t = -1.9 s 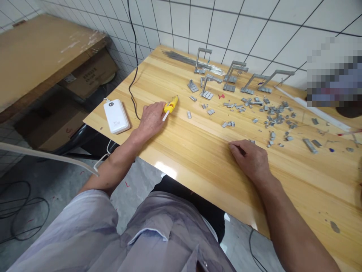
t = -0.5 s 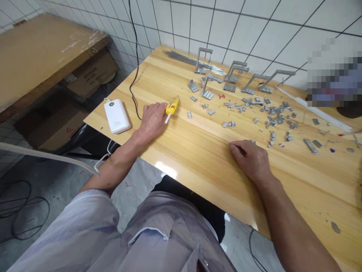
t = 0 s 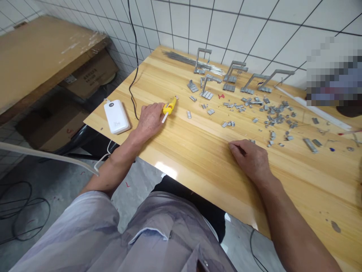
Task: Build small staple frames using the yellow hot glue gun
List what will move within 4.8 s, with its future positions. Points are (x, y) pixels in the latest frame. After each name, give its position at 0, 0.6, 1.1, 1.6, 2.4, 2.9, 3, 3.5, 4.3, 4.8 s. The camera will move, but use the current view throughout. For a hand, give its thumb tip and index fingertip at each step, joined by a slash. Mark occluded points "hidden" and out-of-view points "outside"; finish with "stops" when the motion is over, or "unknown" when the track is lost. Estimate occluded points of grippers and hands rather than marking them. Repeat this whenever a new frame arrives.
yellow hot glue gun: (169, 107) (168, 106) (170, 107) (169, 107) (169, 106) (169, 107) (169, 106) (167, 104) (159, 97) (157, 95)
left hand: (163, 114)/(166, 111) (163, 113)/(165, 110) (163, 113)/(166, 109) (163, 113)/(166, 110) (164, 113)/(167, 109) (163, 112)/(166, 109) (163, 113)/(166, 109) (163, 112)/(166, 108) (160, 102)/(159, 104) (159, 101)/(159, 97)
right hand: (232, 146)/(227, 147) (233, 146)/(227, 147) (232, 146)/(227, 147) (232, 146)/(227, 147) (232, 146)/(227, 147) (233, 146)/(228, 147) (232, 146)/(228, 147) (232, 145)/(228, 146) (231, 143)/(226, 145) (237, 140)/(232, 141)

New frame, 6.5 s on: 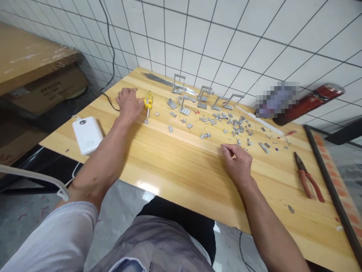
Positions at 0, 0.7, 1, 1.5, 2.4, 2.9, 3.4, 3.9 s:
left hand: (144, 98)/(139, 93) (169, 104)/(155, 116) (197, 119)/(183, 128) (195, 128)/(181, 136) (201, 132)/(186, 139) (206, 135)/(190, 143) (202, 130)/(190, 135) (205, 134)/(188, 139)
right hand: (223, 146)/(219, 147) (211, 152)/(216, 160) (208, 153)/(213, 161) (198, 156)/(205, 164) (206, 153)/(213, 161) (213, 151)/(216, 160) (214, 150)/(216, 157) (210, 151)/(212, 158)

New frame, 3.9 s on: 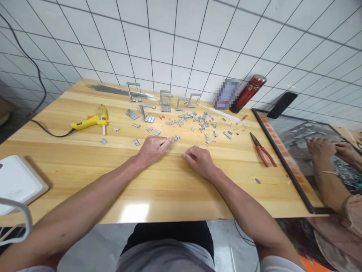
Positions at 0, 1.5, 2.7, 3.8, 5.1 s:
left hand: (172, 139)/(156, 149) (187, 158)/(174, 169) (172, 134)/(171, 150) (175, 153)/(174, 156) (181, 153)/(181, 154)
right hand: (182, 154)/(186, 160) (204, 125)/(201, 125) (183, 159)/(181, 156) (183, 153)/(179, 153) (183, 151)/(180, 154)

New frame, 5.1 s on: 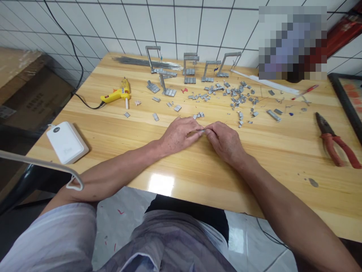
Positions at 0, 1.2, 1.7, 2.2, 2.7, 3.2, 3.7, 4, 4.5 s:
left hand: (204, 132)/(204, 133) (200, 132)/(199, 131) (202, 132)/(199, 132) (188, 123)/(193, 126) (190, 124)/(199, 124) (121, 83)/(105, 86) (129, 95)/(113, 95) (127, 92)/(108, 90) (122, 101)/(120, 100)

